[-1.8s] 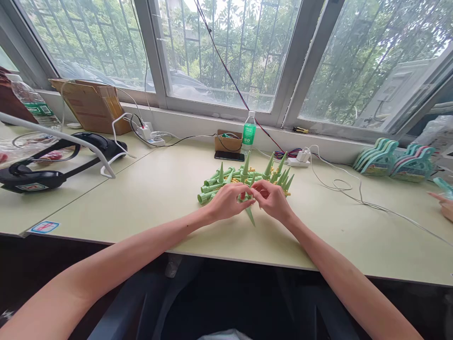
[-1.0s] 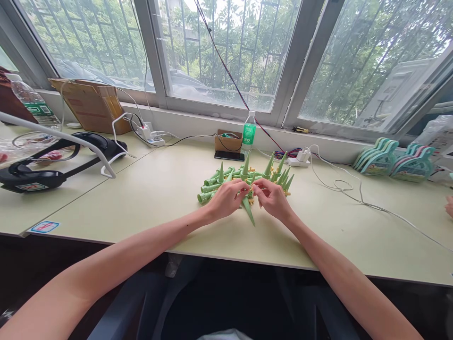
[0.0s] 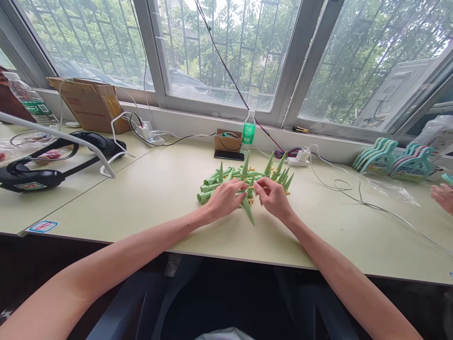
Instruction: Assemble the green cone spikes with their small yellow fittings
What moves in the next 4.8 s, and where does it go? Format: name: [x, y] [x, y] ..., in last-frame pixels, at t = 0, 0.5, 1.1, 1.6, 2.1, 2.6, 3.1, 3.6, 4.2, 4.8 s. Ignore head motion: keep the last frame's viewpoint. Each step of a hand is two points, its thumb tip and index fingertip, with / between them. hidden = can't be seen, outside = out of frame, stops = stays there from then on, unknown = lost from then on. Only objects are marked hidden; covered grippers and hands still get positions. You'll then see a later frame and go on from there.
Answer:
green cone spike: [247, 208] [247, 208] [248, 209] [242, 206] [241, 204] [242, 204] [241, 203] [241, 203] [242, 203] [243, 199]
right hand: [254, 184]/[257, 191] [254, 184]/[256, 191] [254, 184]/[257, 190] [257, 184]/[259, 190] [258, 188]/[259, 193] [253, 189]/[255, 194] stops

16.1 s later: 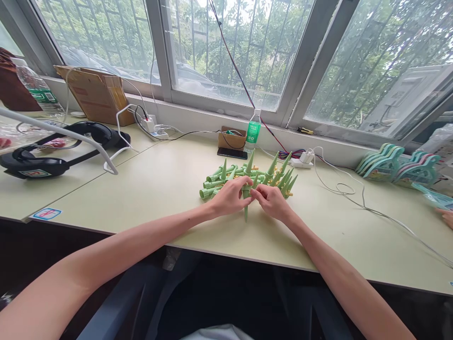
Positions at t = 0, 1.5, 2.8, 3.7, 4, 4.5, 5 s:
green cone spike: [246, 200] [247, 201] [247, 201] [247, 202] [248, 201] [248, 194] [248, 186]
left hand: [253, 197]/[253, 189] [255, 199]/[253, 190] [255, 199]/[253, 191] [255, 199]/[254, 191] [255, 199]/[254, 191] [250, 184]/[246, 172] [248, 179]/[247, 172]

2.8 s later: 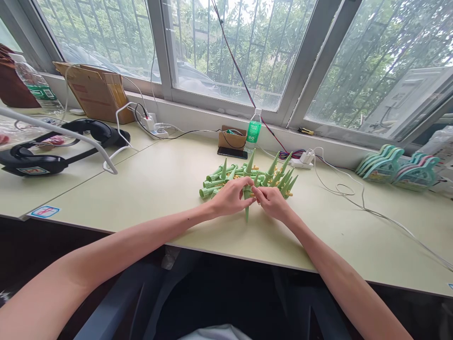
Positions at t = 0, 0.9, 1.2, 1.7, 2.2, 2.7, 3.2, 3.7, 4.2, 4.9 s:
green cone spike: [247, 201] [247, 201] [247, 201] [248, 194] [249, 186] [252, 181] [253, 181] [256, 180] [263, 184] [268, 190]
left hand: [255, 199]/[253, 191] [255, 199]/[254, 191] [255, 198]/[254, 191] [251, 184]/[246, 172] [248, 179]/[247, 171] [250, 181]/[247, 172] [248, 181]/[248, 176] [248, 180]/[248, 176] [256, 191]/[255, 185] [254, 195]/[254, 195]
right hand: [252, 187]/[261, 203] [252, 188]/[260, 204] [252, 189]/[258, 204] [250, 191]/[257, 203] [250, 193]/[257, 204] [257, 185]/[261, 194] [257, 185]/[261, 195] [262, 181]/[263, 190] [273, 176]/[271, 181] [277, 173]/[276, 186]

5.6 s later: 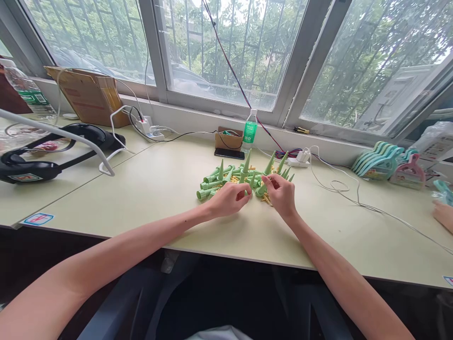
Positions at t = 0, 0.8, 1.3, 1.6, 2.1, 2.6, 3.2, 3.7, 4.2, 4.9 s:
left hand: [250, 196]/[250, 200] [250, 199]/[257, 188] [250, 201]/[258, 186] [251, 201]/[256, 189] [251, 202]/[259, 189] [252, 203]/[260, 193] [252, 200]/[253, 200] [248, 195]/[246, 196] stops
right hand: [262, 177]/[265, 186] [265, 175]/[264, 184] [266, 175]/[265, 185] [266, 175]/[265, 184] [264, 175]/[264, 182] [263, 176]/[264, 179] [270, 176]/[273, 189] [266, 190]/[266, 195] stops

